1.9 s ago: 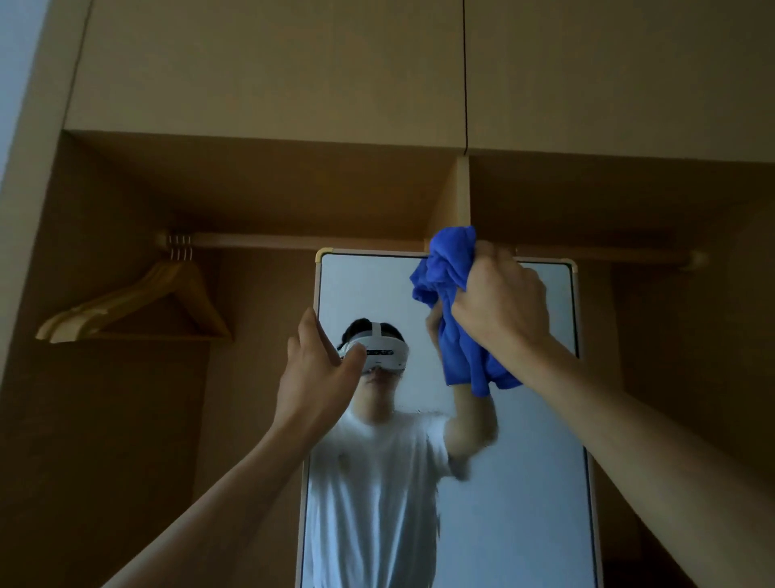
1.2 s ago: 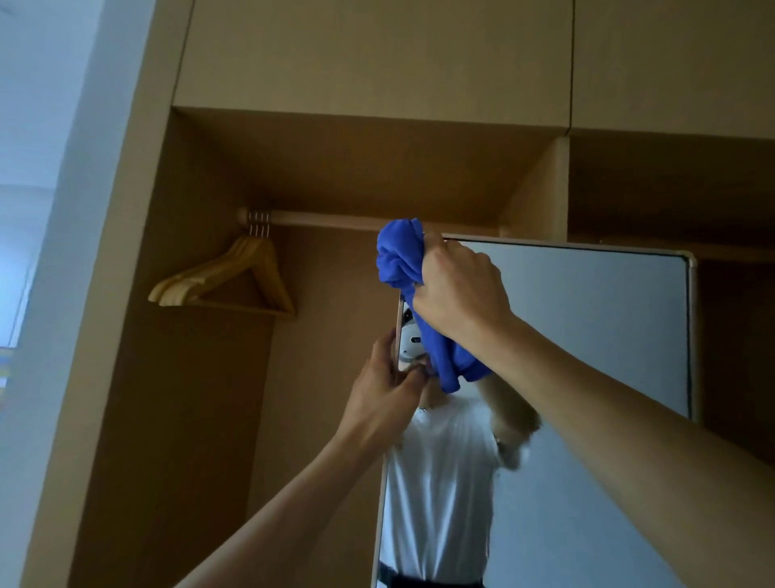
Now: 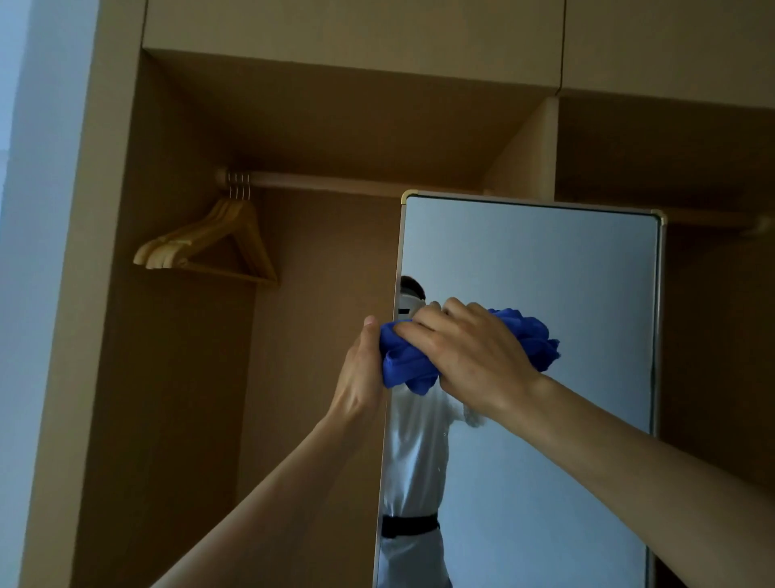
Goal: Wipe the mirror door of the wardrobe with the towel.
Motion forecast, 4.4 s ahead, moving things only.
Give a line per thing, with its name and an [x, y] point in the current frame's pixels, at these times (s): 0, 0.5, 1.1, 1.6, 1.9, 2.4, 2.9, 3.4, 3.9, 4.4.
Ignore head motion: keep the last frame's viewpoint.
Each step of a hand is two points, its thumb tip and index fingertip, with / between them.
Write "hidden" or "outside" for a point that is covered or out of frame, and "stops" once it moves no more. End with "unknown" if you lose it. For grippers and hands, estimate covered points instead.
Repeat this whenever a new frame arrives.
blue towel: [430, 354] [458, 289] [488, 345] [516, 315] [531, 368] [576, 288] [585, 368] [615, 301] [628, 375] [640, 329]
left hand: [367, 318]/[418, 341] [387, 322]/[401, 330] [419, 342]/[418, 342] [457, 349]/[408, 321] [462, 357]/[406, 332] [477, 352]/[396, 329] [476, 367]/[399, 342] [462, 358]/[394, 337] [457, 364]/[392, 341] [456, 362]/[392, 339]
right hand: [432, 356]/[404, 329] [457, 284]/[443, 264] [496, 338]/[459, 315] [514, 313]/[496, 293] [545, 366]/[516, 349] [577, 279]/[551, 258] [602, 367]/[558, 345] [618, 296]/[589, 268] [645, 379]/[606, 347] [648, 339]/[623, 299]

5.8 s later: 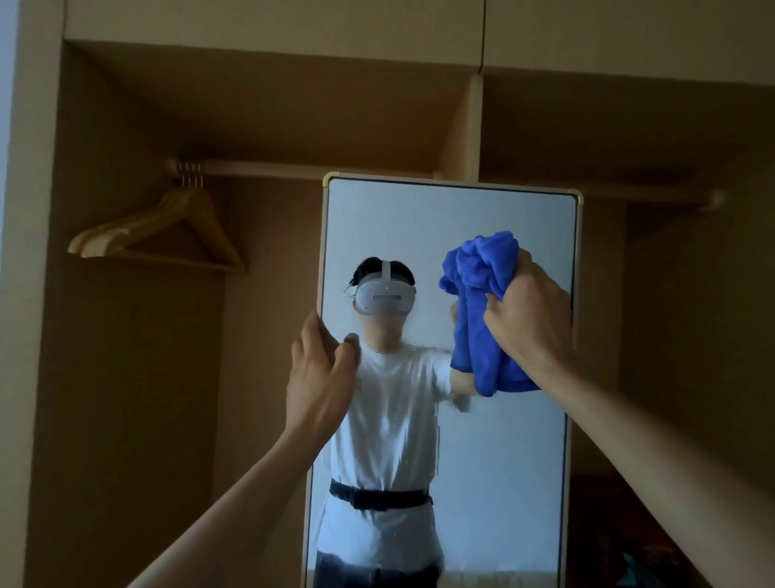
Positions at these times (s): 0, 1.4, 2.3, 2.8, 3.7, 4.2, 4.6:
blue towel: [487, 309] [336, 338] [371, 423] [368, 346] [382, 406] [400, 381] [439, 363]
left hand: [345, 339]/[317, 309] [268, 329]/[324, 342] [293, 368]/[334, 379] [290, 370]/[328, 377] [274, 362]/[325, 375] [300, 365]/[336, 380] unknown
right hand: [493, 285]/[498, 264] [348, 332]/[315, 304] [344, 424]/[326, 406] [371, 344]/[362, 317] [353, 427]/[337, 394] [374, 382]/[348, 355] [421, 374]/[398, 349]

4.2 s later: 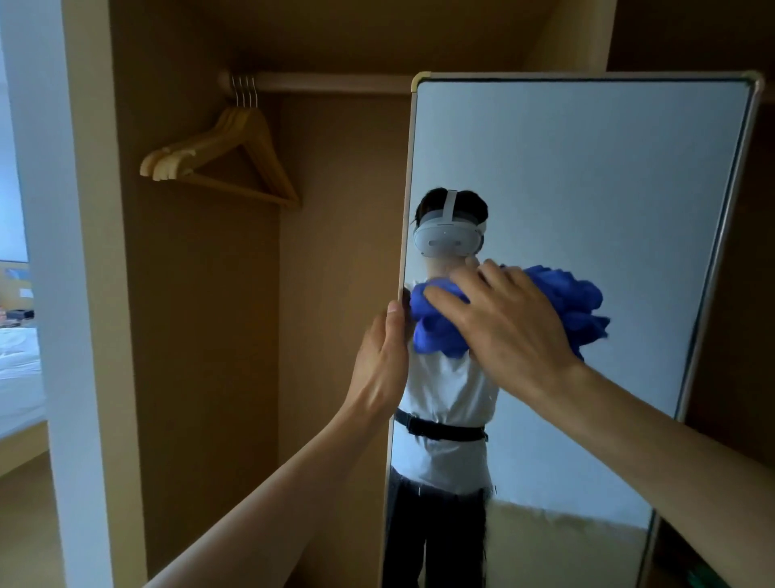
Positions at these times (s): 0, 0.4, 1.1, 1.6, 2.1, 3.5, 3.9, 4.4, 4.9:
blue towel: [503, 315] [547, 297] [590, 314] [623, 341] [639, 351] [681, 352] [655, 378] [698, 350] [674, 349]
right hand: [473, 316]/[441, 287] [523, 309]/[498, 281] [548, 320]/[522, 287] [594, 344]/[569, 326] [606, 357]/[569, 326] [677, 362]/[645, 316] [681, 400]/[643, 353] [705, 334]/[710, 323] [661, 330]/[658, 316]

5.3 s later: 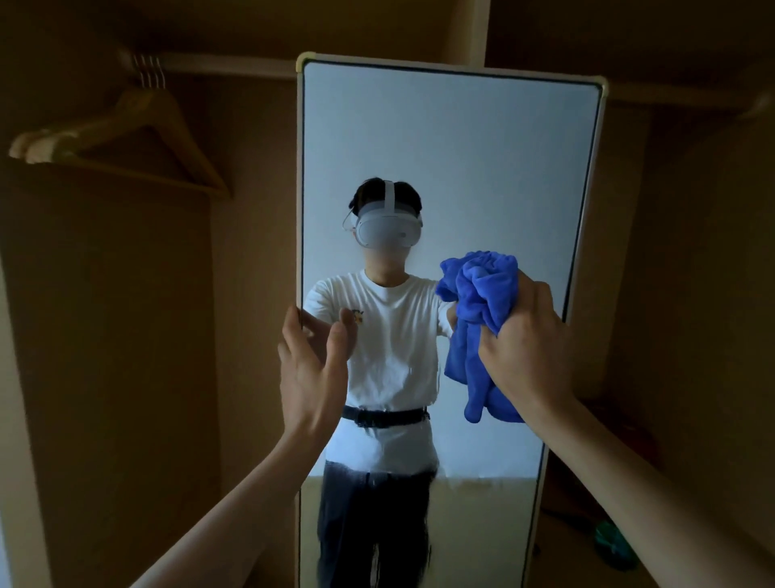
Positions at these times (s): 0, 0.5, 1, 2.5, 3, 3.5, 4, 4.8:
blue towel: [484, 325] [388, 325] [311, 340] [383, 372] [393, 434] [433, 386] [454, 404] [508, 374]
left hand: [340, 325]/[296, 303] [303, 328]/[305, 307] [267, 333]/[322, 332] [274, 399]/[317, 404] [286, 406]/[308, 391] [332, 411]/[323, 383] [345, 406]/[302, 373] [350, 412]/[293, 377]
right hand: [490, 311]/[500, 288] [393, 325]/[412, 291] [328, 338]/[324, 294] [361, 378]/[333, 351] [372, 442]/[347, 412] [404, 390]/[379, 360] [432, 417]/[402, 379] [480, 380]/[448, 345]

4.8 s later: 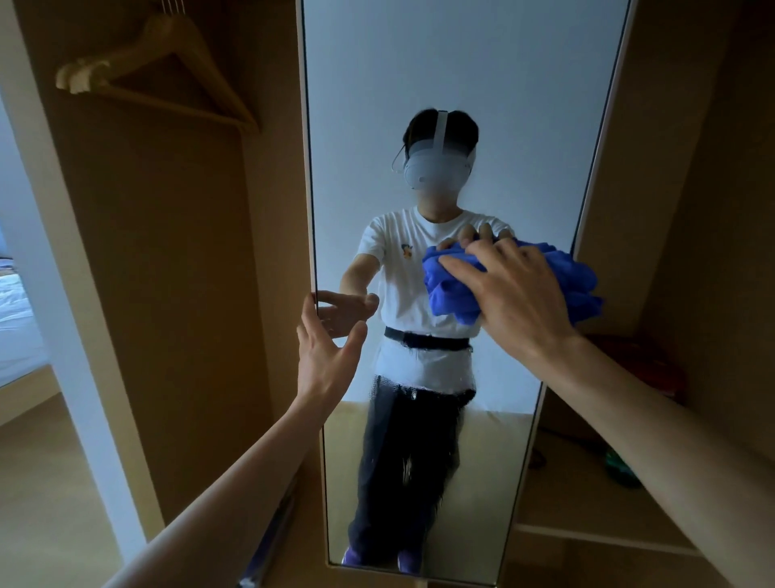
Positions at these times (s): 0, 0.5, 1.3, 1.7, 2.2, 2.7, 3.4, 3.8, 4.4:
blue towel: [509, 286] [508, 349] [549, 335] [537, 307] [520, 336] [540, 336] [416, 317] [344, 318] [366, 321]
left hand: [360, 321]/[310, 290] [363, 333]/[311, 297] [364, 334]/[310, 301] [362, 335]/[312, 299] [359, 336]/[316, 300] [352, 335]/[312, 299] [311, 321]/[318, 304] [292, 311]/[321, 304] [279, 318]/[320, 310]
right hand: [481, 292]/[451, 258] [482, 358]/[456, 331] [533, 341]/[499, 312] [556, 320]/[529, 274] [554, 367]/[539, 315] [546, 340]/[559, 307] [419, 333]/[434, 291] [347, 338]/[360, 291] [356, 323]/[344, 295]

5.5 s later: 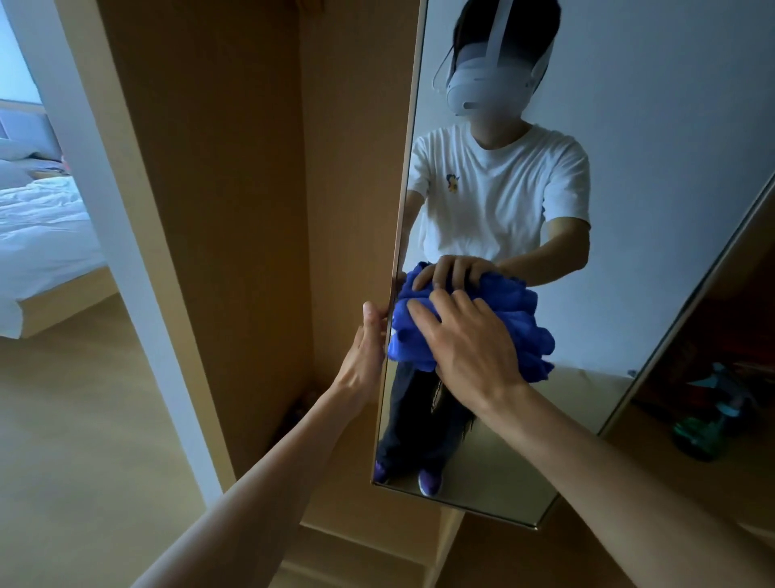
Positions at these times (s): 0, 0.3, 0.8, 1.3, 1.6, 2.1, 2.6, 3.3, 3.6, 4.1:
blue towel: [467, 330] [495, 307] [489, 362] [558, 299] [540, 336] [562, 351] [597, 343] [632, 351] [642, 347] [614, 388]
left hand: [366, 297]/[408, 305] [381, 299]/[388, 303] [385, 315]/[387, 314] [397, 304]/[399, 304] [400, 315]/[393, 311] [423, 334]/[396, 308] [435, 340]/[383, 312] [434, 347]/[383, 310] stops
right hand: [435, 340]/[420, 305] [462, 307]/[448, 266] [458, 377]/[441, 340] [516, 306]/[502, 267] [507, 345]/[487, 308] [531, 362]/[504, 327] [560, 359]/[540, 315] [583, 356]/[572, 312] [591, 358]/[587, 307] [597, 393]/[589, 354]

